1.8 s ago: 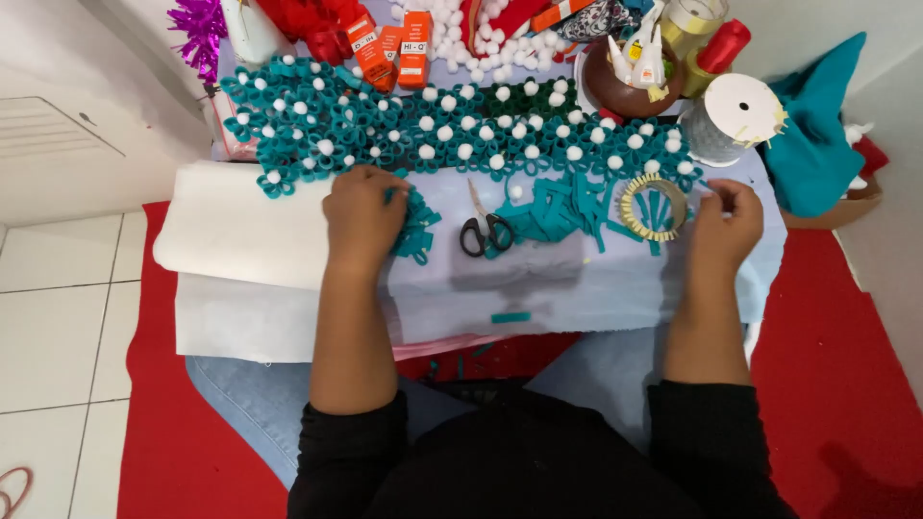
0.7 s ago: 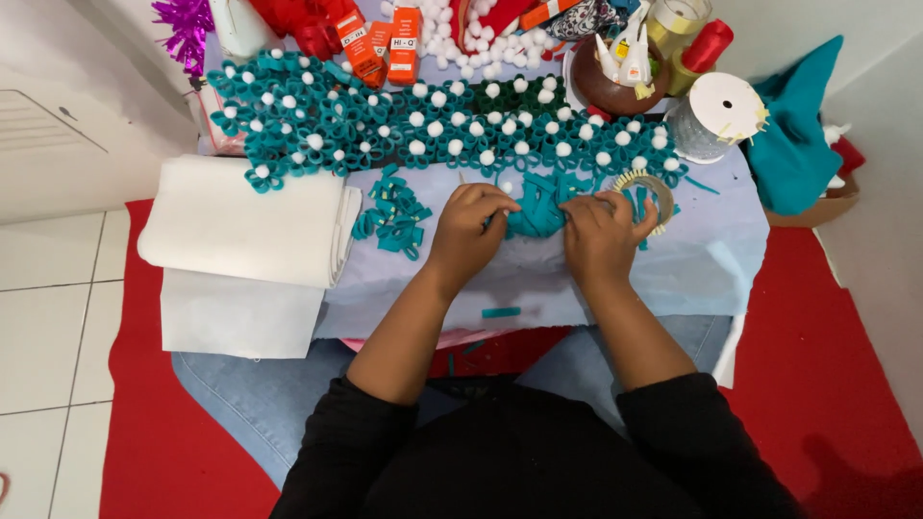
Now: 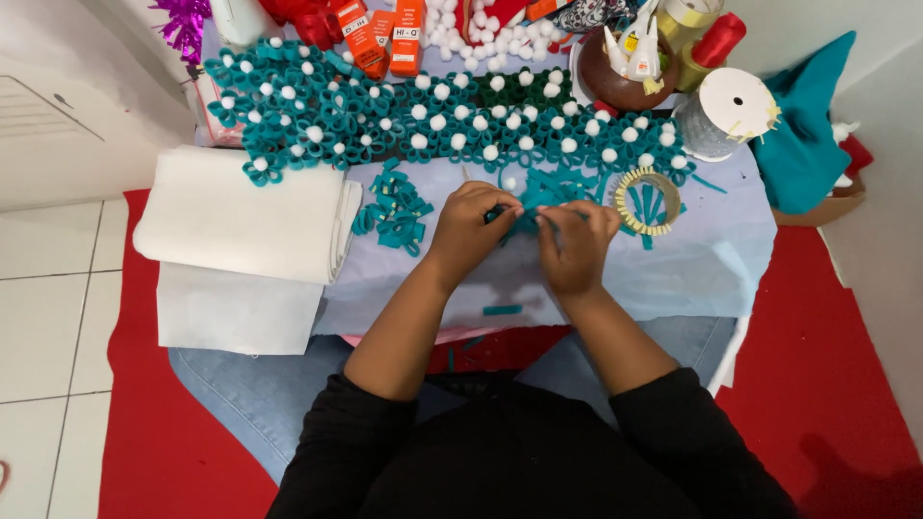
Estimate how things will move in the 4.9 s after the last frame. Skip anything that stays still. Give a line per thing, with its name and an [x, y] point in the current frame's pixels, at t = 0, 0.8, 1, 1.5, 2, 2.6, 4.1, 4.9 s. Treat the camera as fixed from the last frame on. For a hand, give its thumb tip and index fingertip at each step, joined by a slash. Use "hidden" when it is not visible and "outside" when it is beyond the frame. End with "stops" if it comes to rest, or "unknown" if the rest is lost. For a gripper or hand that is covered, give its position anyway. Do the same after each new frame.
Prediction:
teal felt strip: [529, 212] [536, 217] [534, 218] [525, 206] [518, 202] [514, 200] stops
left hand: [520, 207]/[520, 201] [532, 222]/[535, 208] [529, 219]/[533, 208] [521, 206]/[526, 197] [513, 203]/[520, 189] [510, 202]/[517, 190] [506, 201]/[500, 179] [504, 204]/[500, 183]
right hand: [537, 214]/[539, 210] [544, 229]/[540, 233] [543, 228]/[538, 229] [655, 184]/[661, 180] [675, 222]/[680, 234] [614, 220]/[622, 208] [522, 209]/[519, 212] [519, 208]/[515, 213]

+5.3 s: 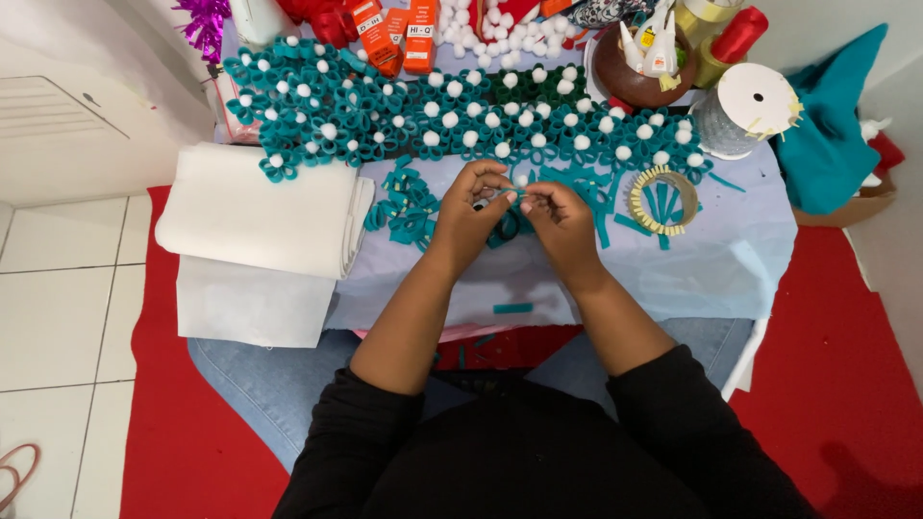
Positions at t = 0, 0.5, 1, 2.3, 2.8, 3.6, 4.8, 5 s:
teal felt strip: [516, 193] [515, 197] [522, 198] [520, 210] [446, 169] hidden hidden hidden
left hand: [512, 194]/[506, 171] [519, 198]/[523, 187] [518, 198]/[521, 192] [524, 214]/[518, 202] [446, 169]/[436, 170] [516, 201]/[529, 189] [527, 208]/[531, 197] [526, 206]/[533, 198]
right hand: [524, 206]/[524, 193] [525, 203]/[521, 202] [532, 199]/[526, 199] [556, 186]/[551, 179] [517, 219]/[518, 212] [542, 209]/[535, 195] [538, 204]/[562, 176] [540, 202]/[565, 174]

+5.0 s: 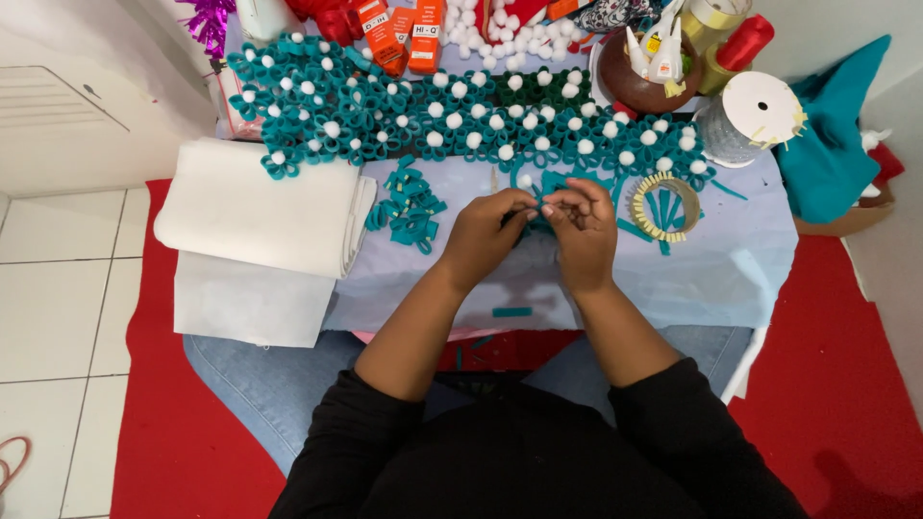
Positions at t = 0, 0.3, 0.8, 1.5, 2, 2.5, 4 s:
right hand: [544, 207]/[570, 179] [540, 209]/[559, 177] [549, 212]/[572, 182] [698, 226]/[692, 237] [706, 236]/[700, 240] [586, 206]/[582, 208] [536, 205]/[536, 214]

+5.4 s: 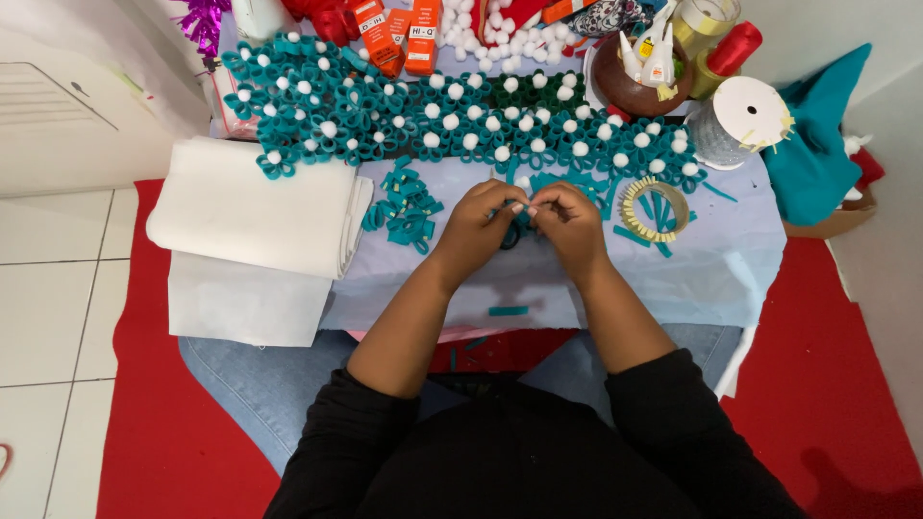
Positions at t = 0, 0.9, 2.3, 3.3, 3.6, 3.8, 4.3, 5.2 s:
left hand: [517, 201]/[532, 199] [524, 216]/[527, 204] [434, 176]/[452, 160] [529, 210]/[536, 190] [527, 208]/[531, 191] [527, 207]/[533, 194] [527, 208]/[527, 198] [525, 203]/[525, 193]
right hand: [531, 208]/[532, 207] [532, 219]/[538, 204] [549, 205]/[546, 202] [539, 214]/[545, 206] [532, 210]/[541, 198] [528, 213]/[539, 201] [524, 212]/[530, 198] [569, 209]/[553, 199]

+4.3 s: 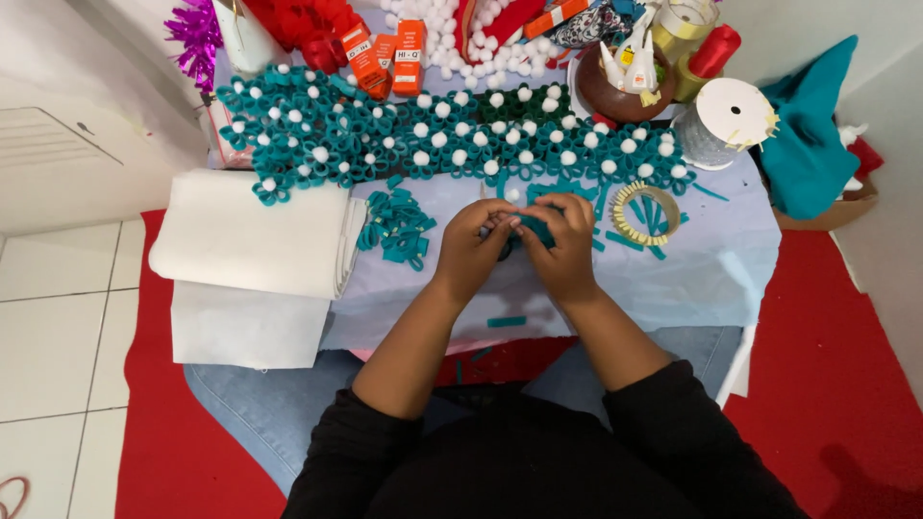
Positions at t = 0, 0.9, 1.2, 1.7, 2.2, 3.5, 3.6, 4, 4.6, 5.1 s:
left hand: [517, 220]/[516, 211] [515, 215]/[514, 206] [515, 216]/[516, 208] [514, 219]/[516, 210] [515, 222]/[518, 214] [500, 216]/[492, 192] stops
right hand: [514, 224]/[519, 210] [559, 219]/[542, 210] [586, 203]/[589, 193] [697, 225]/[695, 229] [662, 228]/[670, 240] [538, 204]/[532, 204] [534, 212]/[529, 214] [525, 222]/[522, 228] stops

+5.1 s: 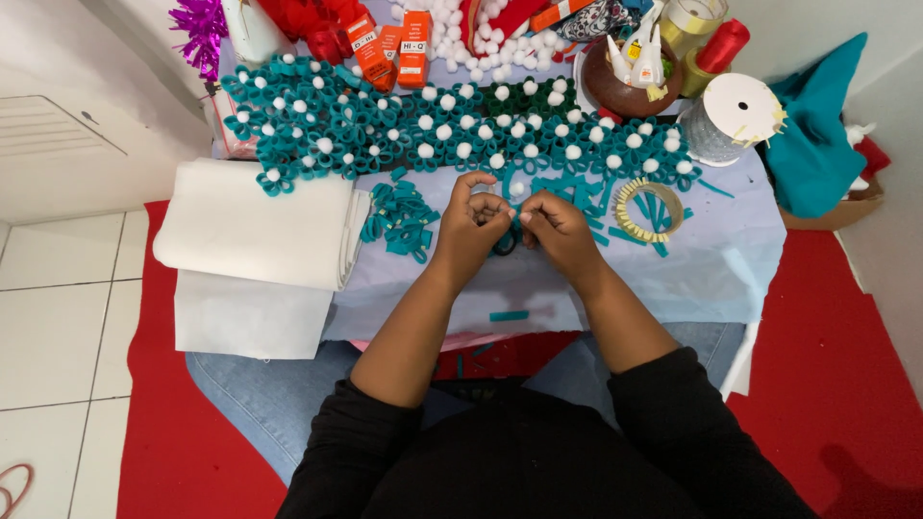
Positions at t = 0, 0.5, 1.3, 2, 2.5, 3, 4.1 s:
teal felt strip: [513, 212] [515, 211] [517, 208] [518, 207] [520, 208] [516, 214] [475, 188]
left hand: [505, 213]/[495, 183] [507, 210]/[497, 183] [513, 205]/[512, 188] [515, 203]/[515, 202] [516, 205]/[519, 203] [515, 206]/[522, 207] [476, 185]/[477, 182]
right hand: [522, 214]/[520, 224] [524, 210]/[524, 215] [525, 211]/[522, 205] stops

